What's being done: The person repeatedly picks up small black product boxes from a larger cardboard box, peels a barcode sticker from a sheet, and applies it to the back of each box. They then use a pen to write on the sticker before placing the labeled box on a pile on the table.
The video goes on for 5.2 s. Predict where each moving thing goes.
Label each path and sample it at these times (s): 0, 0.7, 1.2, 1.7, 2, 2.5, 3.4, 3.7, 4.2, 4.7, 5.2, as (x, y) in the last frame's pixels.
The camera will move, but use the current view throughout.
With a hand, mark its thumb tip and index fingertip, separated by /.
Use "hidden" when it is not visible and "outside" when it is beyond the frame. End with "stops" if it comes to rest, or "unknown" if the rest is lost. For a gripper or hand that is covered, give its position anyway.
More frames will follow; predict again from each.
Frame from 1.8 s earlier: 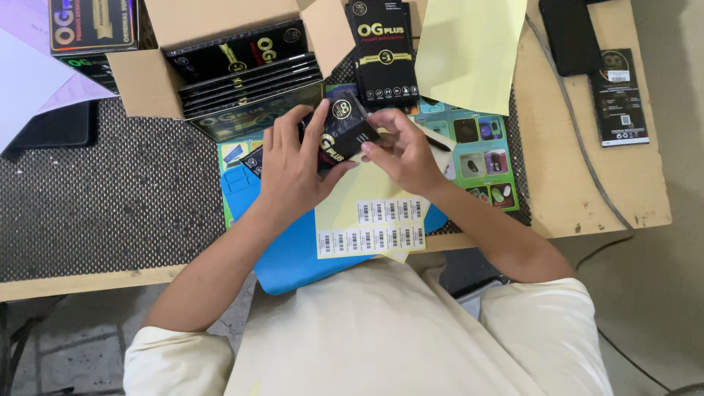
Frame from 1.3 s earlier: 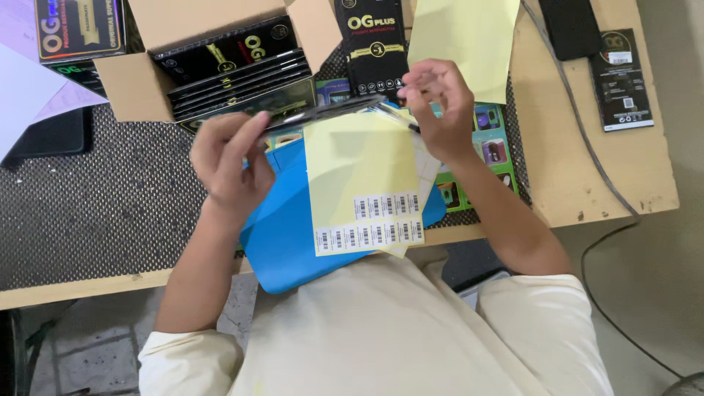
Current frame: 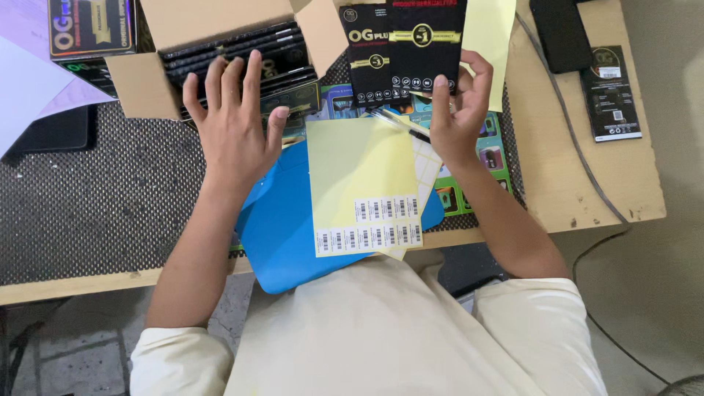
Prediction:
black OG Plus product box: (425, 35) (344, 152) (344, 144) (336, 152) (315, 137) stops
phone screen with orange flex cable: hidden hidden hidden (435, 103) (392, 145) (345, 97) (368, 95) (367, 97) (359, 101) (389, 91) (418, 80)
left hand: (283, 107)/(256, 55) (359, 171)/(328, 115) (336, 166)/(346, 114) (355, 191)/(333, 126) (359, 181)/(374, 155) (328, 145)/(337, 127) (349, 169)/(369, 176) (346, 170)/(371, 172) (361, 170)/(363, 163) (353, 163)/(360, 178) (366, 186)/(366, 155)
right hand: (441, 78)/(457, 59) (376, 192)/(372, 154) (378, 142)/(374, 147) (506, 61)/(487, 82) (438, 94)/(426, 124) (371, 153)/(360, 132) (387, 143)/(380, 119) (386, 144)/(379, 120) (376, 149)/(369, 124) (398, 129)/(398, 105) (436, 101)/(435, 80)

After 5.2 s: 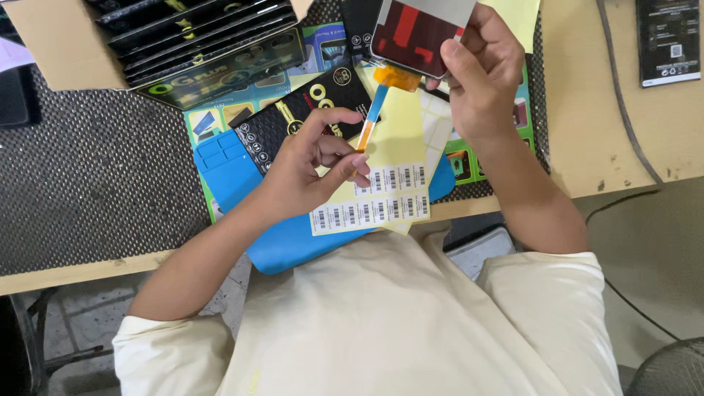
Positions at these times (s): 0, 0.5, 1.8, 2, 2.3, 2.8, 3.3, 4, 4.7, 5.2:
phone screen with orange flex cable: (427, 13) (413, 20) (370, 52) (371, 67) (352, 126) (338, 141) (349, 67) (354, 50) (336, 28) (323, 27)
clear protective film with OG Plus print: hidden hidden hidden hidden hidden hidden hidden (357, 50) (339, 100) (369, 109)
left hand: (360, 161)/(360, 123) (362, 206)/(368, 183) (361, 165)/(364, 163) (360, 163)/(365, 184) (365, 211)/(356, 198) (365, 208)/(346, 176) (287, 121)/(299, 100) (318, 119)/(313, 78) (323, 118)/(308, 98) (304, 129)/(286, 107)
right hand: (449, 45)/(449, 13) (439, 45)/(433, 14) (395, 108)/(392, 83) (392, 127)/(381, 87) (377, 182)/(352, 163) (374, 165)/(360, 191) (366, 109)/(372, 48) (442, 25)/(437, 25) (387, 145)/(381, 145) (472, 62)/(468, 71)

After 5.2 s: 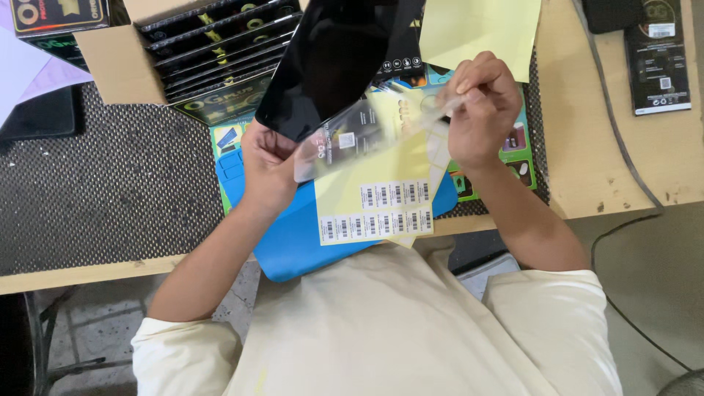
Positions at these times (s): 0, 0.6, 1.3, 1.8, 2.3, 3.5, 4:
phone screen with orange flex cable: (336, 57) (370, 76) (345, 55) (385, 151) (378, 138) (350, 64) (361, 76)
clear protective film with OG Plus print: (374, 128) (369, 164) (379, 113) (389, 121) (374, 117) (380, 118) (383, 99)
left hand: (315, 145)/(300, 125) (323, 165)/(303, 120) (330, 142)/(293, 77) (339, 156)/(357, 132) (313, 117)/(338, 121) (324, 138)/(300, 81) (346, 149)/(326, 91)
right hand: (466, 88)/(463, 96) (448, 137)/(441, 133) (475, 74)/(466, 81) (449, 69)/(436, 74) (450, 77)/(448, 91) (474, 90)/(466, 78) (483, 61)/(473, 75)

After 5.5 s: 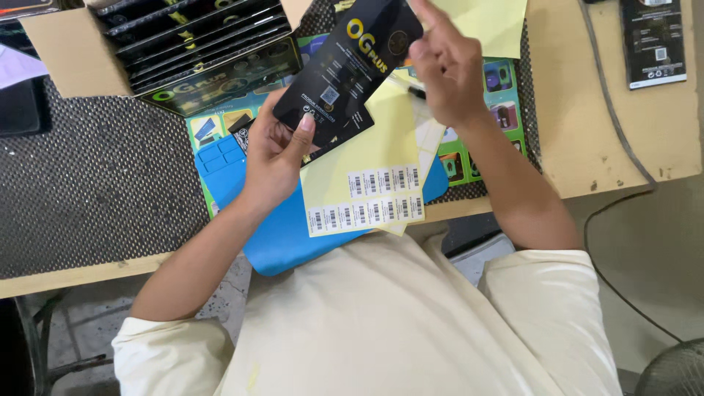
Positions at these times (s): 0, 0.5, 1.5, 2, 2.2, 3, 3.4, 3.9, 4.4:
phone screen with orange flex cable: (352, 64) (351, 66) (356, 72) (347, 67) (348, 64) (350, 72) (338, 60) (353, 69) (342, 100)
clear protective film with OG Plus print: (354, 64) (353, 66) (370, 81) (351, 64) (352, 61) (353, 72) (341, 60) (353, 69) (342, 100)
left hand: (309, 119)/(306, 92) (318, 125)/(314, 96) (325, 128)/(321, 94) (311, 125)/(308, 81) (304, 121)/(302, 79) (314, 127)/(311, 85) (316, 122)/(302, 91) (336, 129)/(315, 109) (326, 118)/(324, 122)
right hand: (418, 44)/outside (423, 33)/(420, 38) (473, 49)/(466, 65) (483, 17)/(473, 39) (360, 136)/(348, 130) (410, 44)/(402, 17) (419, 38)/(407, 6) (350, 107)/(350, 105) (348, 124)/(350, 125)

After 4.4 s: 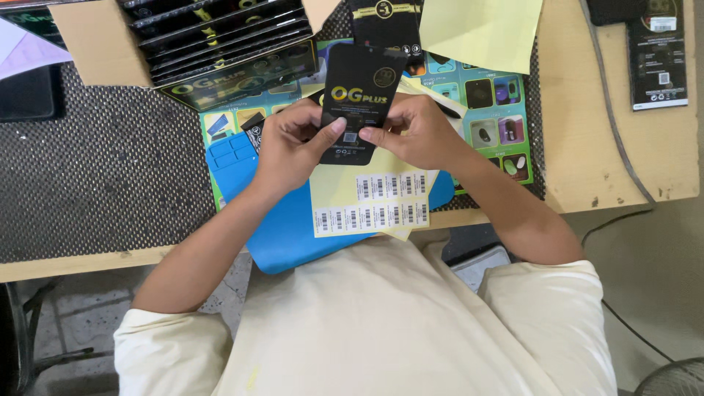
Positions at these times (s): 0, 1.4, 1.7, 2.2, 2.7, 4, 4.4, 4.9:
phone screen with orange flex cable: (359, 105) (354, 66) (333, 76) (334, 87) (331, 86) (366, 93) (373, 100) (340, 111)
white barcode sticker: (364, 187) (364, 187) (364, 187) (364, 187) (363, 187) (367, 130) (359, 124) (335, 123)
left hand: (341, 121)/(339, 125) (321, 133)/(337, 99) (313, 111)/(337, 86) (316, 131)/(320, 79) (307, 119)/(320, 78) (352, 148)/(353, 99) (356, 152)/(357, 110) (328, 118)/(335, 93)
right hand: (363, 128)/(364, 129) (372, 146)/(357, 100) (363, 187)/(365, 176) (368, 191)/(363, 182) (365, 194)/(360, 183) (379, 132)/(382, 121) (375, 117)/(410, 98) (399, 92)/(393, 75)

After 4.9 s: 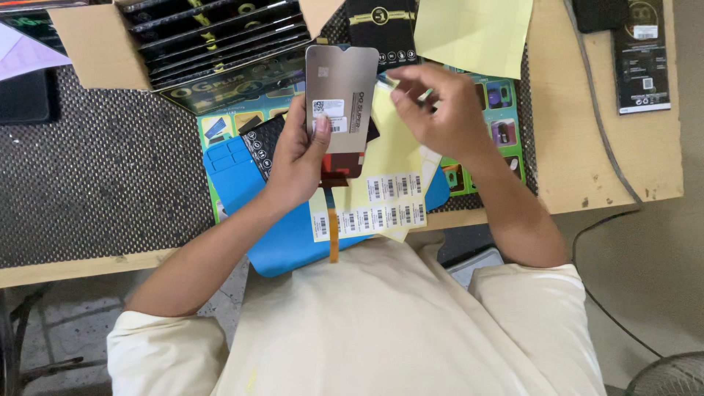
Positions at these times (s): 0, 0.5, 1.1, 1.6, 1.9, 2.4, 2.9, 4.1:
phone screen with orange flex cable: (339, 112) (325, 104) (336, 97) (336, 106) (337, 105) (338, 104) (339, 104) (347, 97)
white barcode sticker: (333, 124) (324, 116) (340, 119) (340, 122) (340, 121) (341, 121) (341, 120) (346, 114)
clear pen with black grip: (394, 85) (405, 92) (434, 118) (415, 112) (413, 111) (414, 110) (416, 108) (421, 55)
left hand: (326, 120)/(333, 95) (317, 114)/(320, 93) (364, 158)/(333, 105) (372, 165)/(331, 103) (374, 161)/(333, 101) (373, 161)/(335, 106) (372, 161)/(334, 104) (364, 146)/(341, 87)
right hand: (396, 95)/(390, 77) (417, 111)/(410, 92) (373, 124)/(385, 118) (361, 102)/(379, 119) (362, 98)/(377, 116) (363, 97)/(379, 114) (366, 96)/(383, 115) (395, 81)/(407, 71)

